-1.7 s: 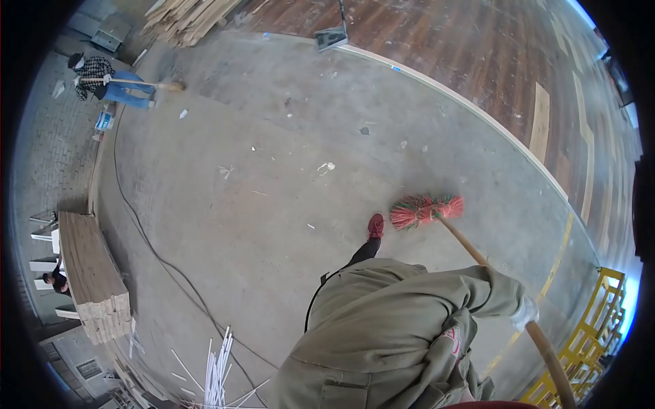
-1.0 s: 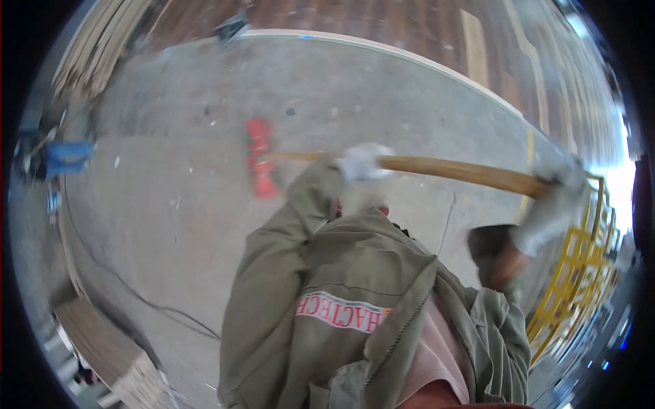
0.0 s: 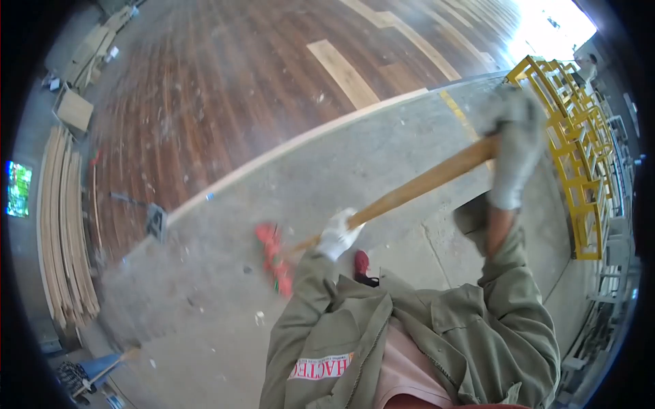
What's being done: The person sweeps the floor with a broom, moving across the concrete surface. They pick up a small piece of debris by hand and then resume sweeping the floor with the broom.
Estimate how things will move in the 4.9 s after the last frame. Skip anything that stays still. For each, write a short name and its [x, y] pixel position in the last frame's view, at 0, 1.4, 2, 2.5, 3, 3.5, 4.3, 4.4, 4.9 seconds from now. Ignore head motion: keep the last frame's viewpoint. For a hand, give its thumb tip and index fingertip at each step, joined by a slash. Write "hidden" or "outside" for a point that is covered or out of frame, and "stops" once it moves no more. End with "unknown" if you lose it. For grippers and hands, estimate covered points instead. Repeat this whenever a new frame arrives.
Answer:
red-bristled broom with bamboo handle: [368, 213] [247, 103] [157, 198] [124, 223] [108, 213] [86, 257] [78, 292] [84, 318] [76, 311]
small white piece of debris: hidden hidden hidden hidden hidden hidden [36, 230] [43, 217] [69, 170]
left hand: [361, 226]/[354, 219] [289, 95]/[288, 93] [183, 178]/[183, 178] [140, 188]/[141, 184] [126, 199]/[127, 197] [96, 243]/[96, 246] [79, 294]/[79, 296] [85, 310]/[86, 313] [69, 312]/[74, 315]
right hand: [507, 112]/[505, 101] outside [136, 81]/[142, 79] [85, 99]/[95, 103] [81, 137]/[83, 135] [50, 195]/[50, 196] [36, 232]/[37, 233] [42, 216]/[44, 217] [68, 171]/[70, 168]

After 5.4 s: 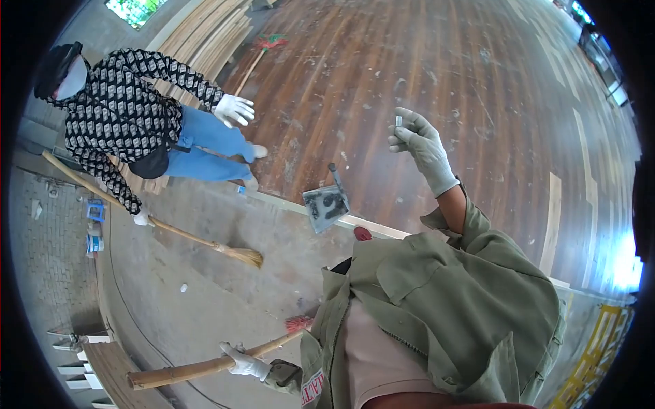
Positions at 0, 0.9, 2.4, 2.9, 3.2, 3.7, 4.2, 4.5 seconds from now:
red-bristled broom with bamboo handle: [235, 360] [283, 333] [342, 74] [319, 58] [315, 66] [299, 61] [292, 55] [288, 55]
small white piece of debris: [398, 121] [493, 31] outside outside outside [181, 25] [156, 39] hidden
left hand: [222, 342]/[228, 346] [250, 297]/[256, 308] [344, 69]/[342, 75] [323, 53]/[320, 61] [315, 61]/[312, 68] [295, 58]/[293, 64] [287, 56]/[284, 60] [288, 54]/[286, 57]
right hand: [402, 129]/[397, 113] [500, 32]/[491, 28] outside outside outside [180, 20]/[178, 21] [183, 25]/[182, 24] [228, 49]/[225, 52]

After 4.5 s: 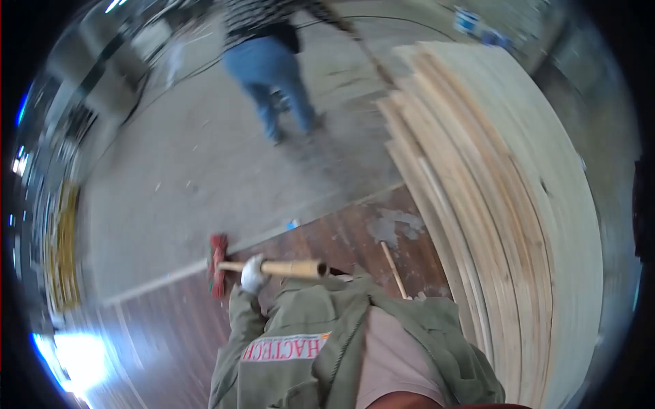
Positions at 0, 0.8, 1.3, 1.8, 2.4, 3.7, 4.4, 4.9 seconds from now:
red-bristled broom with bamboo handle: [266, 267] [165, 250] [134, 193] [129, 204] [109, 136] [115, 105] [125, 106] [111, 118]
left hand: [269, 269]/[265, 259] [205, 252]/[201, 244] [165, 210]/[161, 204] [149, 217]/[149, 215] [131, 134]/[131, 131] [120, 105]/[122, 103] [131, 112]/[134, 111] [112, 121]/[114, 121]
right hand: [423, 288]/[428, 282] [142, 229]/[141, 242] [132, 106]/[133, 119] [127, 130]/[129, 131] [83, 101]/[84, 100] [93, 69]/[95, 67] [110, 75]/[111, 75] [98, 91]/[100, 83]

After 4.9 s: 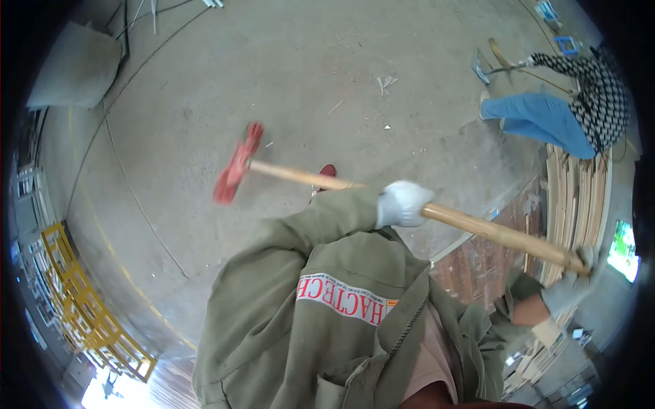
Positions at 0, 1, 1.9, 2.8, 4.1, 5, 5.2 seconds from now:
red-bristled broom with bamboo handle: [409, 204] [432, 338] [482, 315] [530, 277] [539, 287] [566, 174] [577, 188]
left hand: [423, 215]/[424, 207] [421, 354]/[426, 351] [469, 333]/[471, 333] [518, 286]/[520, 282] [529, 299]/[531, 297] [546, 173]/[546, 171] [570, 199]/[571, 198]
right hand: [583, 260]/[603, 249] outside outside [548, 357]/[553, 359] [553, 368]/[559, 373] [601, 221]/[599, 218] [614, 242]/[614, 242]

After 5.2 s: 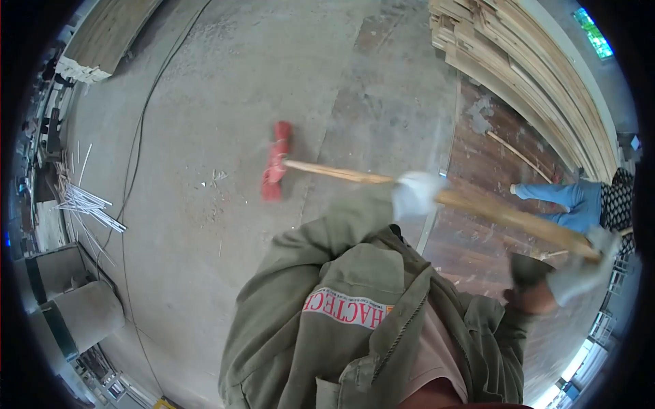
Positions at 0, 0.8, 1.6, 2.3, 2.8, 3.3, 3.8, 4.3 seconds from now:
red-bristled broom with bamboo handle: [420, 190] [421, 77] outside outside outside outside outside outside
left hand: [434, 202]/[440, 191] [403, 98]/[402, 93] outside outside outside outside outside outside
right hand: [600, 238]/[607, 229] [516, 65]/[512, 65] outside unknown

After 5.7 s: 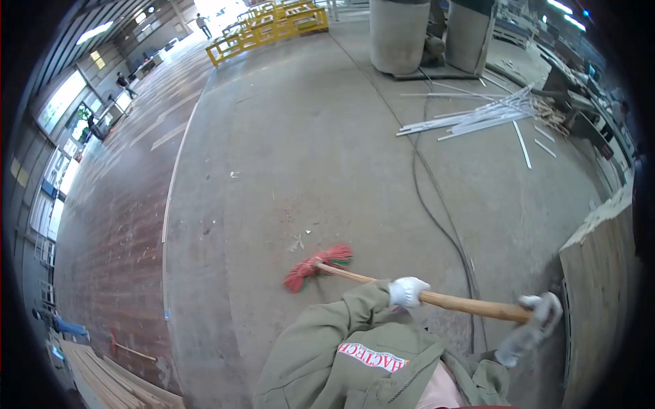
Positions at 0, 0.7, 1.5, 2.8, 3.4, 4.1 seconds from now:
red-bristled broom with bamboo handle: [414, 294] [467, 217] [412, 125] [284, 129] [303, 89] [297, 113]
left hand: [419, 305]/[424, 298] [471, 230]/[471, 224] [412, 150]/[412, 145] [293, 156]/[289, 154] [314, 105]/[311, 103] [305, 132]/[304, 131]
right hand: [538, 307]/[545, 297] [622, 180]/[611, 176] [512, 73]/[507, 75] [308, 55]/[303, 57] [329, 18]/[324, 19] [324, 50]/[322, 53]

